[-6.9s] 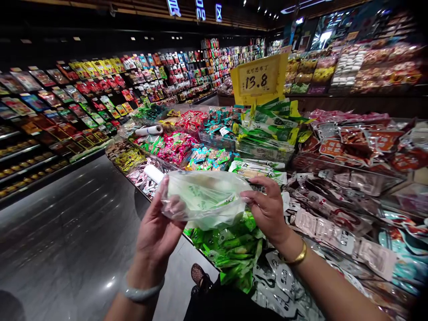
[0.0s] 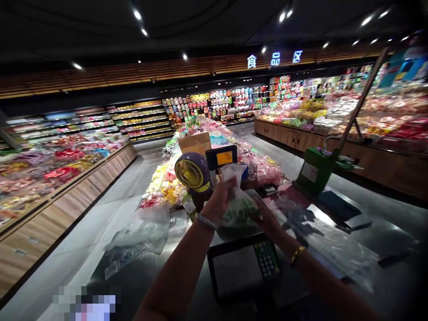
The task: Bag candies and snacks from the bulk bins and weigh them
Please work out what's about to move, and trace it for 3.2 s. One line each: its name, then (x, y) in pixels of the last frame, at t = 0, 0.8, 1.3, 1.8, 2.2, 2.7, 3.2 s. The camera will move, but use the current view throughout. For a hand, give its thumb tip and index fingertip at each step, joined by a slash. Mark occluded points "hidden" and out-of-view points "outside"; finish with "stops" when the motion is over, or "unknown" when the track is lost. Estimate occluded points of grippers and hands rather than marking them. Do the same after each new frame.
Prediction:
clear plastic bag of green snacks: (237, 205) (242, 212) stops
left hand: (238, 177)/(237, 181) (229, 201)/(211, 195) (242, 236)/(229, 210) (239, 230)/(226, 205) (237, 234)/(225, 213) (261, 272)/(257, 258) (259, 273)/(256, 260)
right hand: (251, 215)/(253, 199) (255, 212)/(254, 198) (256, 221)/(254, 201) (261, 219)/(261, 199) (278, 254)/(283, 236) (268, 262)/(282, 245) (270, 266)/(282, 244)

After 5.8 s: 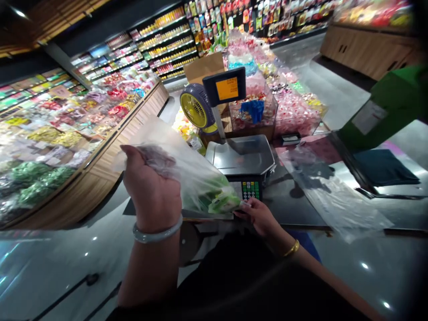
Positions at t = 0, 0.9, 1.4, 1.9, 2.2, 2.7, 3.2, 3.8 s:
clear plastic bag of green snacks: (194, 183) (162, 269) outside outside outside outside outside outside
left hand: (121, 144)/(145, 152) (119, 250)/(109, 255) outside outside outside/(53, 320) outside outside outside
right hand: (243, 205)/(250, 209) (129, 246)/(137, 230) (86, 272)/(94, 287) outside outside/(31, 316) outside outside outside

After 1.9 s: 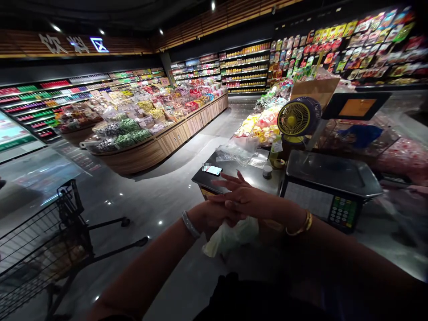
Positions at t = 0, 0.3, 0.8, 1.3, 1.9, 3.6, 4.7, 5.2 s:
clear plastic bag of green snacks: (233, 235) (230, 228) (188, 243) (153, 237) (102, 222) outside outside hidden
left hand: (249, 217)/(242, 212) (229, 190)/(231, 203) (186, 207)/(191, 208) (140, 213)/(140, 210) (75, 216)/(83, 209) outside unknown
right hand: (226, 205)/(213, 202) (227, 195)/(219, 193) (190, 213)/(191, 216) (143, 213)/(139, 211) (69, 202)/(76, 211) (2, 218)/(13, 221) (49, 214)/(57, 219) (117, 193)/(119, 194)

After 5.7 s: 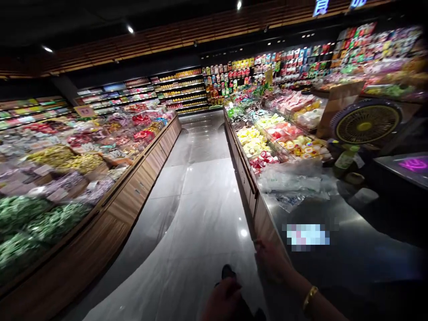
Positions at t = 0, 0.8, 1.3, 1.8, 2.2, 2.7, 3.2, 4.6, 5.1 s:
clear plastic bag with green print: (298, 182) hidden hidden (229, 145) (225, 140) (225, 138) (219, 137) (242, 147) (246, 150)
left hand: (240, 295)/(241, 291) (226, 178)/(227, 179) (227, 132)/(221, 135) (222, 133)/(221, 134) (216, 126)/(215, 127) (218, 123)/(219, 126) unknown

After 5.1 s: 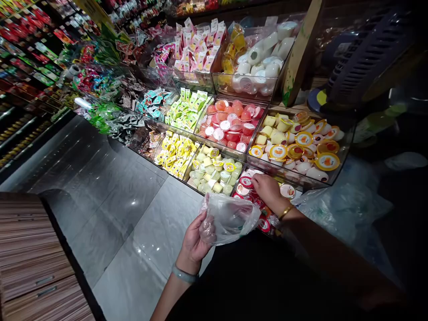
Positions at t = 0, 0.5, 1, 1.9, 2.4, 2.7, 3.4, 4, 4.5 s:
clear plastic bag with green print: (229, 219) (226, 219) (222, 214) (209, 186) (216, 192) (218, 192) (215, 191) (219, 193) (219, 194)
red jelly cup: (253, 181) (235, 220) (225, 212) hidden hidden hidden hidden hidden hidden
red jelly cup: hidden hidden (244, 176) (226, 180) (221, 193) (222, 193) hidden hidden hidden
red jelly cup: hidden hidden hidden hidden hidden (258, 193) (238, 185) (222, 196) (223, 196)
left hand: (208, 214)/(207, 214) (216, 208)/(213, 214) (212, 207)/(212, 213) (197, 186)/(198, 184) (197, 192)/(199, 182) (201, 192)/(204, 184) (202, 190)/(205, 181) (202, 190)/(204, 182) (201, 190)/(201, 189)
right hand: (253, 180)/(254, 182) (237, 213)/(239, 215) (241, 182)/(245, 170) (226, 191)/(227, 168) (256, 175)/(253, 174) (257, 194)/(255, 191) (247, 181)/(245, 182) (262, 181)/(259, 181) (273, 189)/(270, 190)

